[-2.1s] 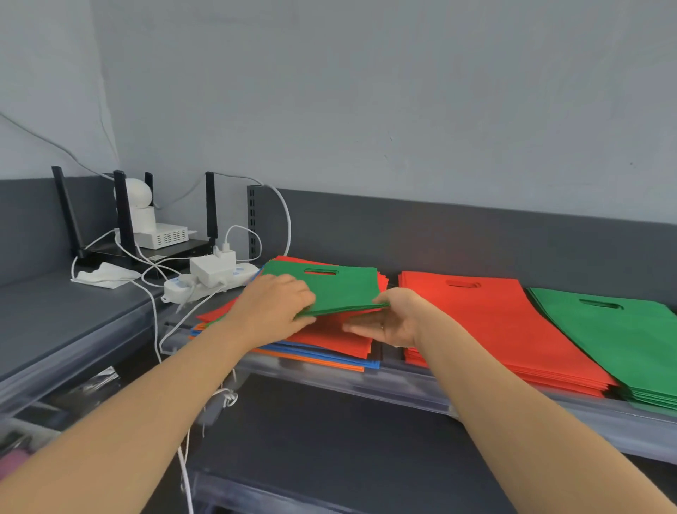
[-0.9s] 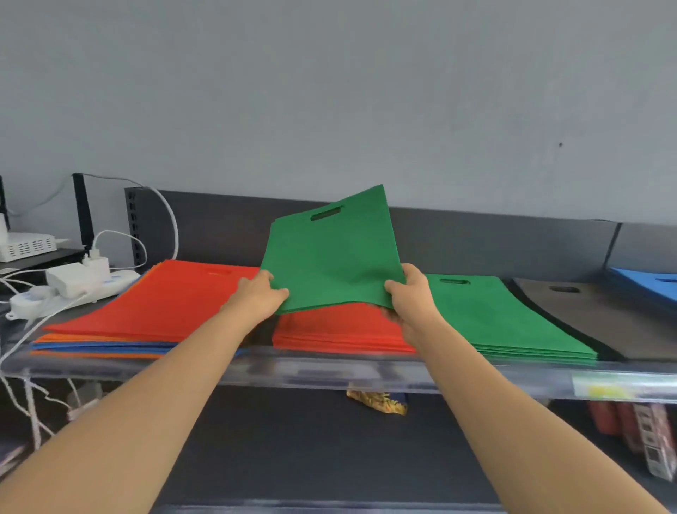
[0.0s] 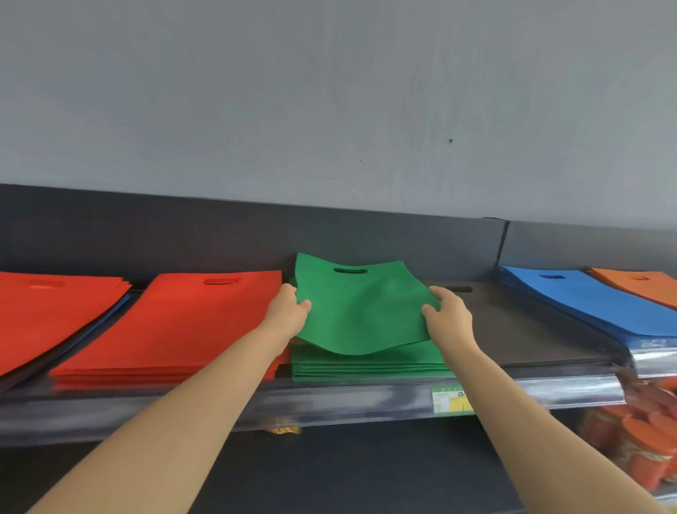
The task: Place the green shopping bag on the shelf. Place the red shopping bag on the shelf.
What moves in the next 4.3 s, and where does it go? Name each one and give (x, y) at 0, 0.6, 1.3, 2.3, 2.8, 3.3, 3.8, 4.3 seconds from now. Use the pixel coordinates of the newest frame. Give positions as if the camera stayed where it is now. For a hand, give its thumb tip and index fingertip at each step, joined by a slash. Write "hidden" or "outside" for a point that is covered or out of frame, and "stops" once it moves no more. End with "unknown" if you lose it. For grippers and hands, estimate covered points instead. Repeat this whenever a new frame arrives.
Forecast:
green shopping bag: (362, 305) (359, 317) (358, 318) (364, 319) stops
left hand: (305, 300)/(296, 290) (304, 319)/(309, 308) (312, 347)/(304, 319) (264, 322)/(265, 302) (170, 342)/(146, 329) (152, 347)/(129, 333) (147, 347)/(127, 326) (156, 336)/(148, 313)
right hand: (432, 304)/(431, 285) (432, 323)/(419, 311) (420, 341)/(423, 347) (330, 315)/(329, 301) (245, 342)/(262, 338) (236, 339)/(258, 334) (245, 343)/(258, 338) (243, 335)/(261, 325)

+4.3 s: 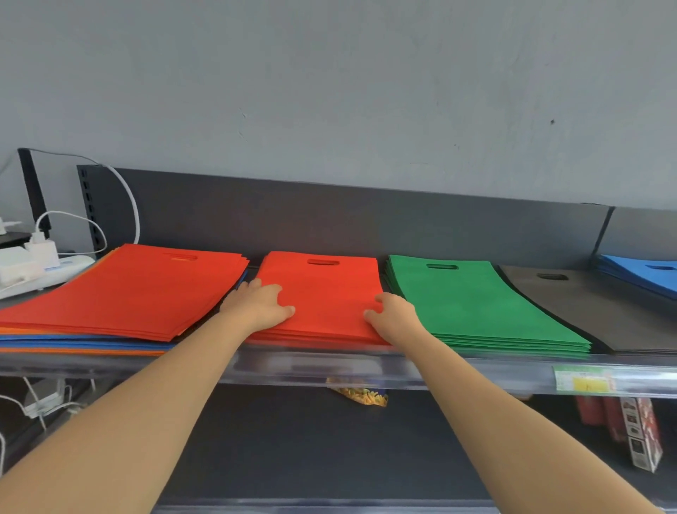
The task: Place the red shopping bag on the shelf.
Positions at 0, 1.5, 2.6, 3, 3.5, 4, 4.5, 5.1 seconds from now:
left hand: (294, 304)/(279, 284) (437, 320)/(412, 302) (538, 313)/(526, 295) (628, 324)/(587, 297) (585, 334)/(558, 316) (597, 321)/(568, 312) (572, 305)/(555, 292) (315, 303)/(303, 298)
right hand: (367, 307)/(376, 300) (542, 326)/(539, 314) (604, 304)/(592, 300) outside/(671, 315) (668, 334)/(664, 336) (670, 322)/(659, 328) (589, 302)/(578, 302) (379, 295)/(385, 293)

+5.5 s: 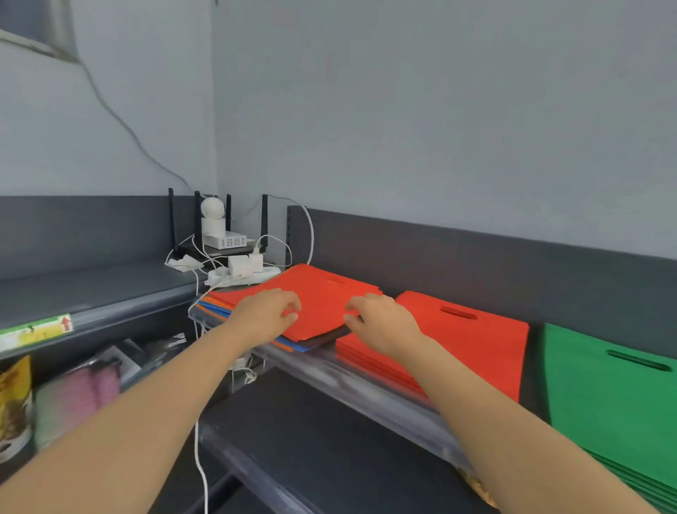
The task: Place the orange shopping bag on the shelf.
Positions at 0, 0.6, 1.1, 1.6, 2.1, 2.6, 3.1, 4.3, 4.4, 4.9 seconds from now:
red shopping bag: (307, 299) (307, 299) (307, 299) (304, 296) (308, 286) (301, 298) (338, 275) (434, 345) stops
left hand: (296, 311)/(302, 307) (258, 316)/(273, 305) (262, 316)/(270, 316) (268, 308)/(261, 316) (283, 285)/(283, 288) (291, 322)/(306, 322) (300, 287)/(305, 286) (360, 326)/(379, 318) (360, 329)/(378, 321) (367, 334)/(382, 328)
right hand: (349, 311)/(349, 307) (276, 313)/(289, 316) (263, 326)/(285, 317) (289, 318)/(289, 319) (314, 285)/(316, 265) (322, 312)/(328, 322) (346, 304)/(344, 285) (501, 379)/(507, 378) (500, 385)/(511, 382) (490, 393)/(498, 397)

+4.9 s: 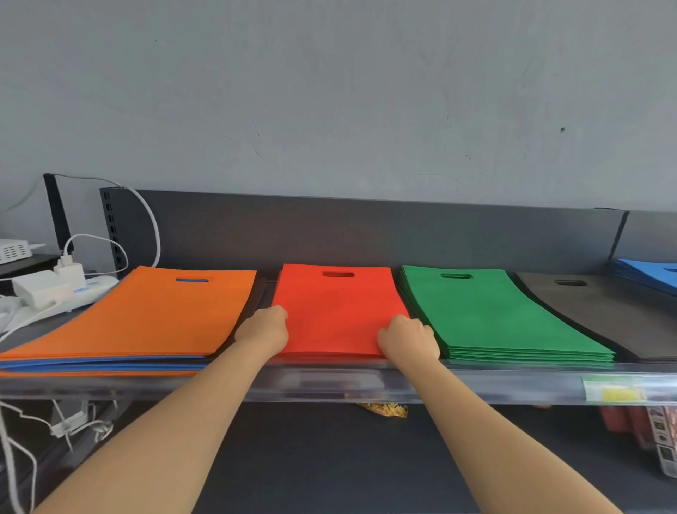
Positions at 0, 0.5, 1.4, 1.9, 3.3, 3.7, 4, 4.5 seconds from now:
orange shopping bag: (153, 313) (153, 313) (153, 313) (153, 313) (152, 301) (145, 314) (153, 309) (344, 258)
left hand: (270, 322)/(280, 310) (283, 306)/(282, 308) (162, 331)/(172, 329) (134, 362)/(151, 334) (135, 311)/(111, 333) (137, 346)/(124, 344) (132, 313)/(110, 342) (270, 279)/(246, 273)
right hand: (394, 333)/(396, 333) (336, 307)/(336, 299) (181, 336)/(188, 329) (161, 357)/(180, 339) (210, 284)/(206, 315) (196, 327)/(197, 330) (210, 331)/(208, 311) (408, 307)/(404, 276)

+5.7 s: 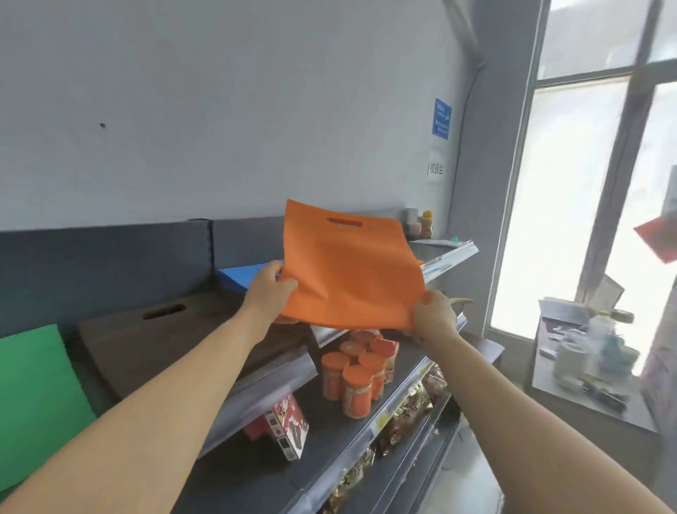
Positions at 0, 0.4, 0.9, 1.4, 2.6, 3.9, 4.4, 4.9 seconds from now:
orange shopping bag: (351, 269) (395, 260) (367, 246) (361, 257) (355, 265) (349, 264) stops
left hand: (292, 278)/(296, 273) (359, 258)/(354, 239) (357, 250)/(358, 250) (364, 256)/(354, 250) (366, 270)/(368, 272) (396, 264)/(365, 266) (382, 262)/(373, 263) (294, 319)/(282, 321)
right hand: (423, 304)/(413, 302) (452, 267)/(445, 267) (412, 240)/(405, 238) (408, 245)/(396, 238) (408, 256)/(404, 259) (406, 266)/(395, 263) (394, 259)/(382, 253) (313, 301)/(296, 297)

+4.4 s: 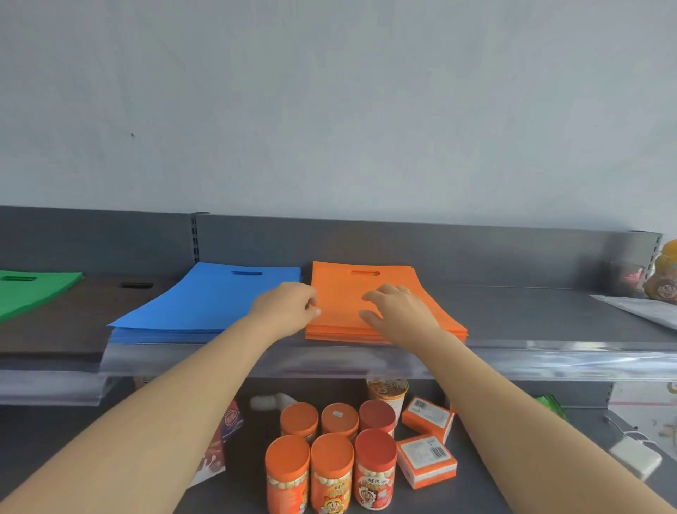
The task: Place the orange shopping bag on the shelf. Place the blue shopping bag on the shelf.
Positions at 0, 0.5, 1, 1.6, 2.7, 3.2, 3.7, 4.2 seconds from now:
left hand: (319, 303)/(316, 302) outside outside outside outside outside outside outside
right hand: (361, 306)/(362, 291) (39, 312)/(65, 301) outside outside outside outside outside outside

